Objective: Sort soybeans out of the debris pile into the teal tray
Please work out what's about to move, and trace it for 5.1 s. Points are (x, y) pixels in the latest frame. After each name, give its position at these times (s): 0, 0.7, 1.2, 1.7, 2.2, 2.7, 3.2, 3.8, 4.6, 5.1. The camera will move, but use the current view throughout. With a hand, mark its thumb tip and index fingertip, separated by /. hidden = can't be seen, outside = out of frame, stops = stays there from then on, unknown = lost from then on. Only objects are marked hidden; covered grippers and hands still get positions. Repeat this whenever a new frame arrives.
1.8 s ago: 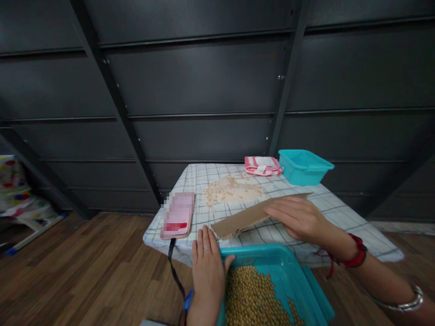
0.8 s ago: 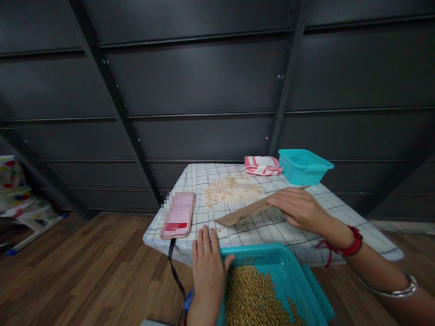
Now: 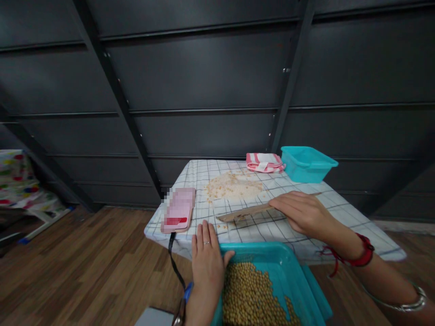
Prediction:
brown cardboard sheet: (262, 209) (261, 216) (271, 226) (289, 244) (303, 233) (306, 249) (312, 221) (308, 202) (308, 223) (307, 253)
right hand: (287, 207)/(269, 207) (285, 213)/(269, 215) (304, 220)/(284, 225) (338, 242)/(320, 250) (345, 233)/(317, 231) (355, 260)/(328, 256) (368, 228)/(340, 223) (339, 203)/(315, 198) (349, 228)/(320, 225) (362, 260)/(335, 258)

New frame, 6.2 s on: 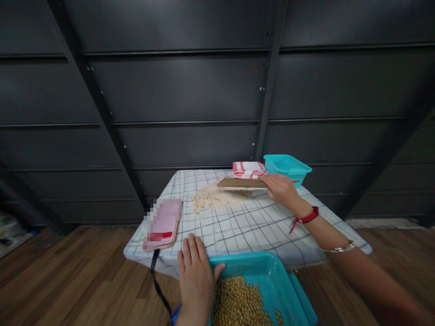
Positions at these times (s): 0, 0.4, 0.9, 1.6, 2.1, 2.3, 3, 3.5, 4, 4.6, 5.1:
brown cardboard sheet: (251, 184) (236, 182) (239, 184) (233, 189) (234, 193) (234, 195) (239, 200) (241, 206) (244, 208) (242, 211) (243, 213)
right hand: (270, 184)/(257, 180) (251, 181)/(239, 178) (253, 184)/(242, 181) (248, 187)/(238, 187) (251, 190)/(239, 189) (252, 192)/(240, 192) (256, 195)/(240, 196) (263, 206)/(248, 206) (266, 206)/(251, 207) (266, 208)/(251, 208) (266, 210)/(251, 211)

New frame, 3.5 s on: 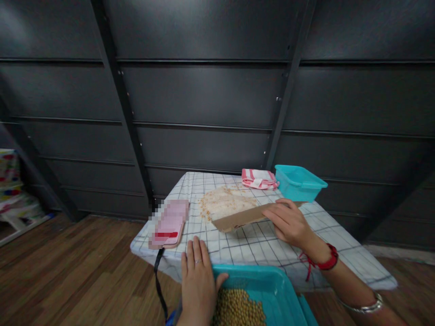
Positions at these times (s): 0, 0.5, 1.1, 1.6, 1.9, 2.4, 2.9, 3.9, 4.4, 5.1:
brown cardboard sheet: (253, 215) (255, 217) (253, 220) (254, 222) (253, 222) (253, 223) (255, 228) (263, 241) (268, 248) (284, 245)
right hand: (277, 217)/(260, 215) (279, 218)/(264, 216) (279, 220)/(264, 218) (279, 222)/(263, 221) (279, 220)/(262, 219) (279, 221)/(262, 220) (282, 225)/(267, 227) (295, 236)/(278, 238) (300, 246)/(282, 247) (322, 248)/(304, 246)

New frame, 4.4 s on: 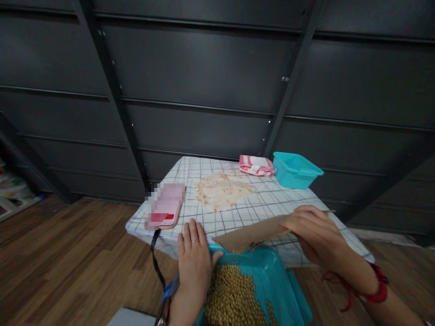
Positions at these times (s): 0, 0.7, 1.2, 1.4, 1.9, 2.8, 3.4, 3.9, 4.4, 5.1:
brown cardboard sheet: (266, 230) (282, 227) (283, 241) (280, 258) (291, 234) (305, 256) (279, 228) (276, 217) (278, 204) (278, 208)
left hand: (215, 249)/(198, 224) (216, 248)/(199, 223) (214, 245)/(200, 223) (206, 243)/(201, 223) (218, 244)/(200, 223) (218, 245)/(202, 224) (218, 249)/(200, 224) stops
right hand: (299, 229)/(281, 230) (322, 230)/(304, 229) (322, 244)/(300, 241) (328, 264)/(305, 259) (331, 239)/(308, 236) (359, 263)/(332, 259) (309, 237)/(289, 233) (301, 226)/(283, 223) (302, 206)/(283, 202) (304, 209)/(285, 205)

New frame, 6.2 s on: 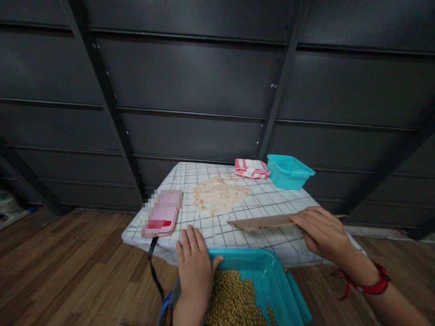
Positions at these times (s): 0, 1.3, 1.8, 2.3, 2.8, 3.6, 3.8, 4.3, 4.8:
brown cardboard sheet: (279, 221) (255, 213) (251, 213) (251, 213) (250, 219) (252, 223) (249, 222) (252, 226) (266, 233)
right hand: (308, 225)/(286, 222) (274, 215)/(257, 213) (272, 218)/(256, 216) (273, 216)/(256, 214) (275, 223)/(257, 221) (282, 223)/(265, 221) (276, 222)/(259, 221) (281, 222)/(266, 223) (300, 227)/(283, 228)

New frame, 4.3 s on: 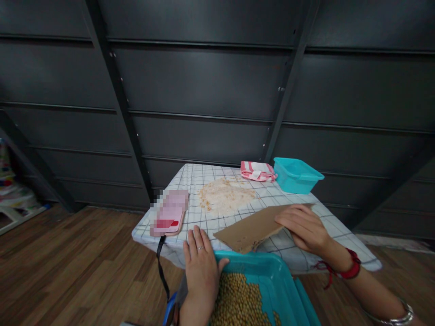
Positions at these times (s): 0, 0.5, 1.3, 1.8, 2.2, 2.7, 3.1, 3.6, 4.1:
brown cardboard sheet: (260, 226) (274, 234) (281, 244) (275, 217) (267, 191) (231, 179) (226, 185) (231, 180) (227, 185)
right hand: (290, 224)/(275, 224) (310, 229)/(292, 229) (320, 238)/(302, 240) (305, 219)/(287, 216) (284, 195)/(271, 189) (243, 178)/(232, 177) (239, 178)/(229, 179) (248, 175)/(237, 176) (244, 179)/(233, 180)

